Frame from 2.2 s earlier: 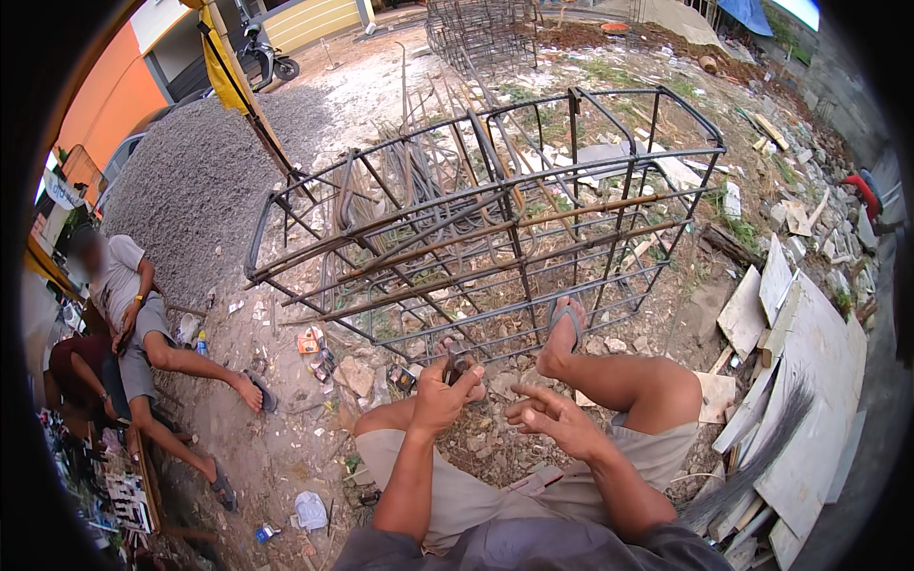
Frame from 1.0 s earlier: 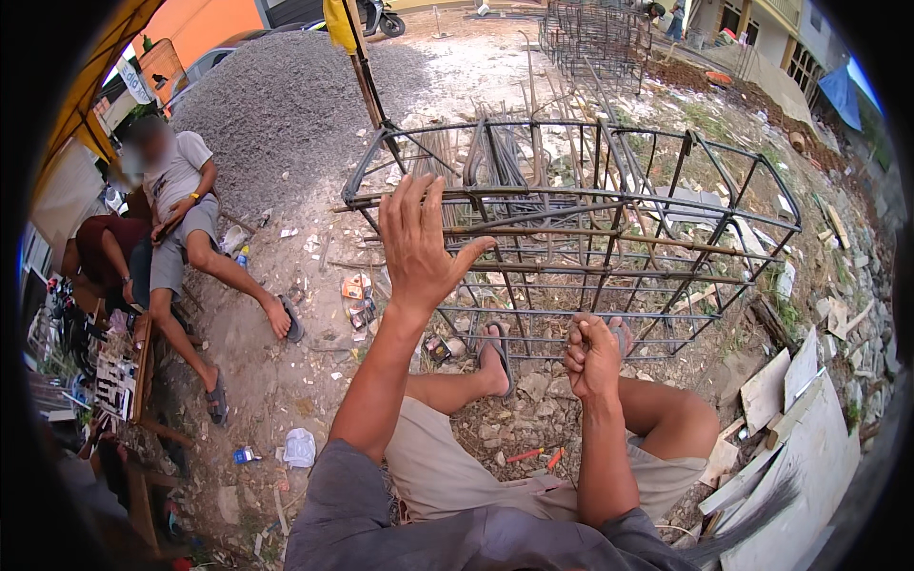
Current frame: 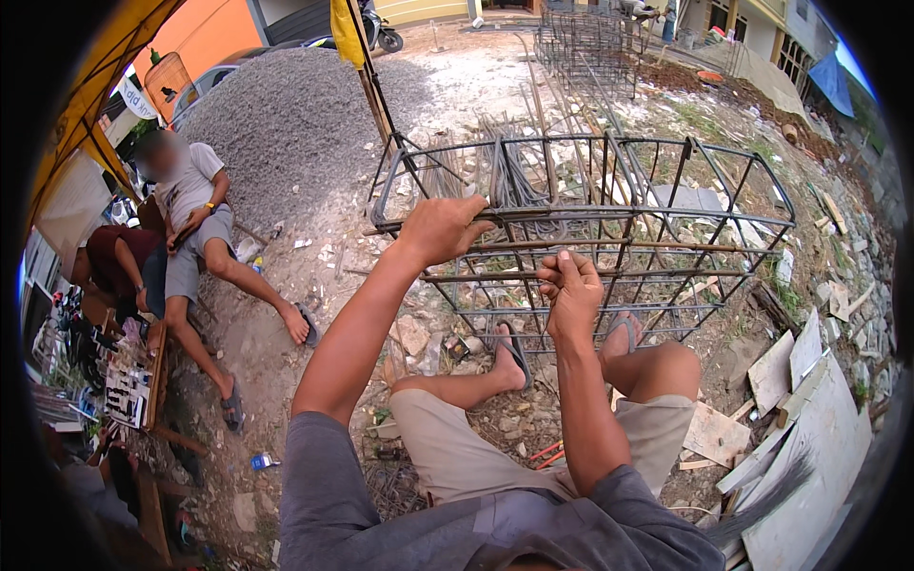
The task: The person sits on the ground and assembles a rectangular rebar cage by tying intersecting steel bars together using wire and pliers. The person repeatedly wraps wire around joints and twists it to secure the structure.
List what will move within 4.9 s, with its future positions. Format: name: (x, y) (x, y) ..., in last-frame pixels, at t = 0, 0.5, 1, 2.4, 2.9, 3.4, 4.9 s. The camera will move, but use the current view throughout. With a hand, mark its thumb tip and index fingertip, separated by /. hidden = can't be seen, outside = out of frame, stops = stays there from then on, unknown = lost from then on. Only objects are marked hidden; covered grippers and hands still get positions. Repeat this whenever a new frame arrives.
thin piece of tie wire: (554, 257) (514, 232) (508, 225) (505, 231) (532, 228) (505, 221) (507, 217)
left hand: (485, 228)/(475, 211) (488, 229)/(480, 192) (487, 226)/(477, 198) (487, 217)/(478, 180) (487, 216)/(482, 181) (486, 220)/(505, 178) (489, 220)/(501, 199)
right hand: (564, 255)/(559, 255) (530, 230)/(527, 217) (517, 218)/(512, 210) (534, 213)/(529, 215) (547, 226)/(543, 228) (513, 221)/(509, 218) (509, 219)/(507, 226)

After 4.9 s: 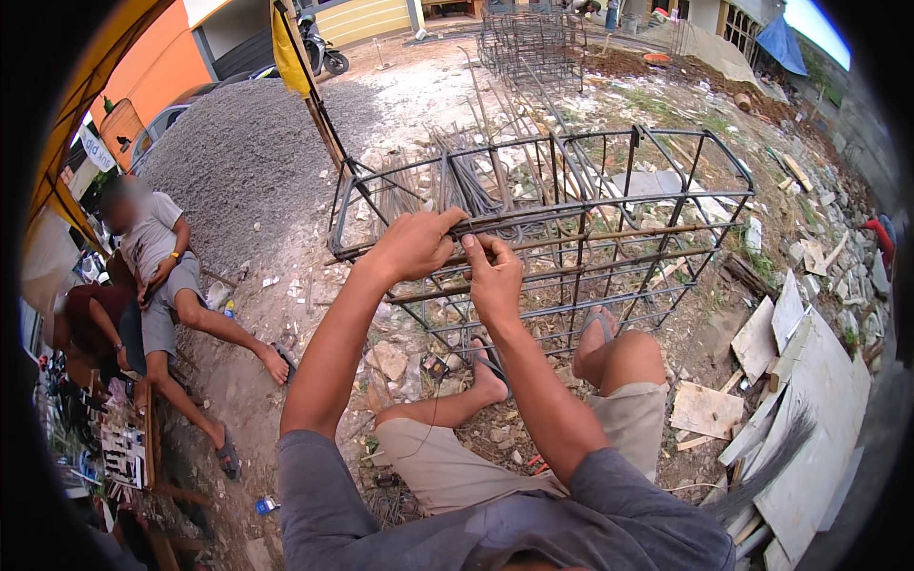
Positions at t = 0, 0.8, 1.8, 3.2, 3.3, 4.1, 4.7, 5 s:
thin piece of tie wire: (466, 236) (469, 245) (474, 251) (476, 240) (471, 239) (468, 206) (476, 236) (476, 234)
left hand: (448, 241)/(457, 218) (454, 238)/(459, 217) (459, 238)/(462, 214) (472, 235)/(463, 221) (469, 236)/(464, 222) (474, 234)/(464, 223) (476, 225)/(460, 227) (475, 226)/(460, 228)
right hand: (467, 238)/(467, 244) (471, 254)/(473, 257) (487, 256)/(492, 266) (487, 240)/(483, 233) (477, 237)/(470, 234) (470, 191)/(495, 206) (474, 244)/(482, 252) (478, 235)/(482, 239)

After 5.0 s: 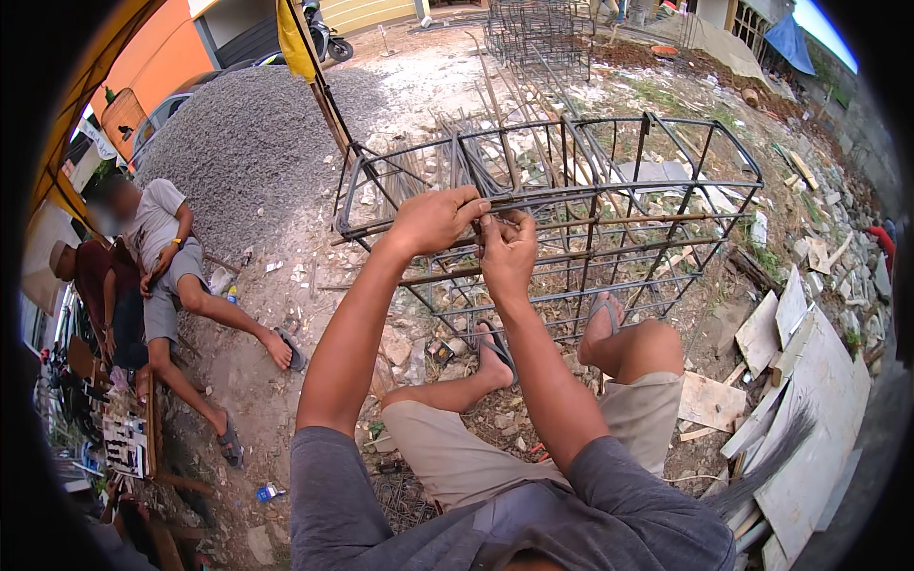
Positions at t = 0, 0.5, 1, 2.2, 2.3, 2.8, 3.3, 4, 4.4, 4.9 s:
orange-handled pliers: (540, 451) (540, 451) (540, 451) (538, 381) (531, 369) (511, 258) (509, 260) (511, 269) (507, 276) (503, 277)
left hand: (484, 208)/(468, 211) (482, 207)/(469, 209) (481, 198)/(476, 191) (488, 194)/(475, 192) (488, 194)/(476, 193) (487, 191)/(478, 188) (487, 192)/(476, 190) (485, 193)/(476, 191) (480, 196)/(469, 198) (482, 196)/(471, 198)
right hand: (486, 218)/(490, 222) (484, 228)/(488, 227) (494, 216)/(485, 227) (533, 365)/(526, 370) (523, 368)/(518, 369) (506, 272)/(507, 254) (496, 270)/(498, 266) (513, 289)/(511, 299) (506, 313)/(520, 293) (509, 292)/(490, 307)

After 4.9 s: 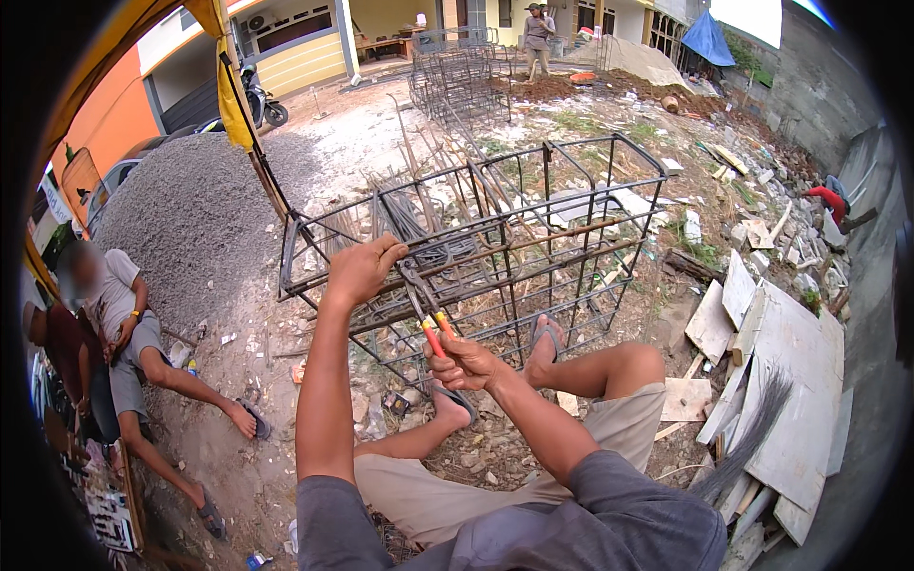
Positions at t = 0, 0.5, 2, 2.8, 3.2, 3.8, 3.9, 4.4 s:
orange-handled pliers: (431, 317) (446, 320) (452, 346) (479, 344) (610, 375) (645, 414) stops
thin piece of tie wire: (401, 264) (411, 266) (408, 260) (449, 313) (498, 308) (507, 315) (510, 298) (520, 305)
left hand: (406, 248)/(398, 251) (414, 247)/(402, 250) (408, 248)/(401, 241) (449, 321)/(453, 332) (495, 310)/(495, 322) (479, 293)/(496, 303) (486, 300)/(502, 309) (510, 317)/(515, 324)
right hand: (444, 332)/(429, 349) (448, 367)/(436, 354) (460, 362)/(425, 380) (483, 352)/(461, 354) (621, 391)/(604, 374) (552, 310)/(548, 296) (523, 290)/(518, 282) (522, 281)/(517, 284)

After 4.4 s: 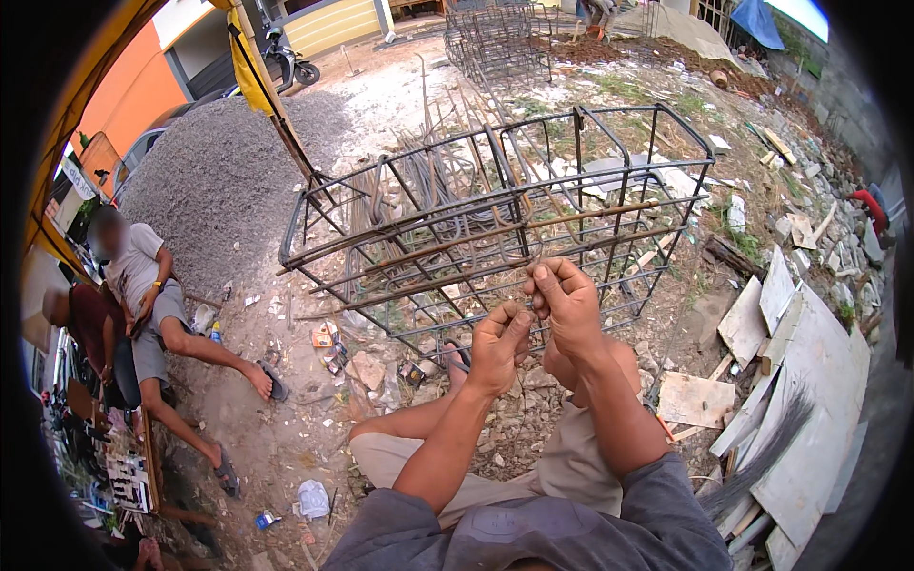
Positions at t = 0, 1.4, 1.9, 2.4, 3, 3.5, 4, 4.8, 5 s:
thin piece of tie wire: (531, 297) (463, 295) (403, 335) (428, 347) (545, 304) (620, 300) (635, 307) (610, 329) (602, 324)
left hand: (519, 309)/(525, 316) (454, 311)/(445, 308) (398, 349)/(415, 353) (429, 358)/(434, 358) (522, 325)/(517, 315) (598, 305)/(596, 300) (616, 310)/(609, 315) (589, 347)/(587, 357) (561, 347)/(562, 356)
right hand: (535, 270)/(530, 272) (486, 268)/(482, 270) (406, 307)/(402, 306) (424, 324)/(427, 323) (569, 285)/(563, 285) (646, 288)/(644, 283) (662, 295)/(660, 292) (640, 293)/(636, 292) (643, 288)/(638, 286)

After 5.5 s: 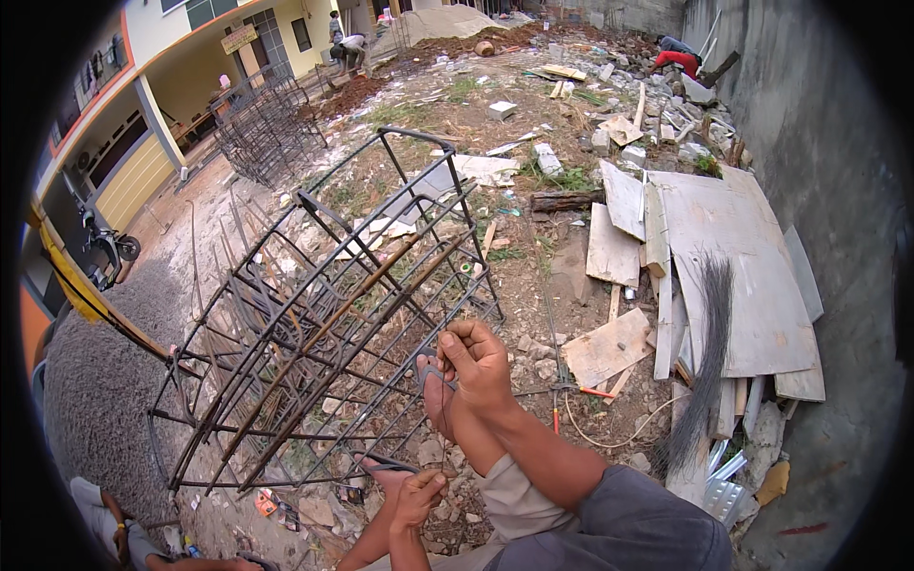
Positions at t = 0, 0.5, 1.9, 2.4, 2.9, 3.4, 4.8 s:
thin piece of tie wire: (444, 414) (462, 400) (534, 296) (550, 290) (531, 334) (364, 402) hidden
long rusty rebar rod: (278, 328) (278, 328) (257, 358) (266, 345) (255, 349) stops
short gray steel rod: hidden hidden hidden hidden hidden (312, 543) (311, 566)
left hand: (441, 475)/(453, 475) (429, 483)/(439, 470) (285, 331)/(268, 339) (282, 327)/(266, 338) (312, 366)/(274, 348) (336, 549)/(334, 548) (222, 511)/(227, 507)
right hand: (447, 335)/(444, 335) (483, 312)/(479, 314) (554, 281)/(542, 282) (548, 301)/(551, 297) (523, 344)/(528, 352) (363, 409)/(371, 402) outside

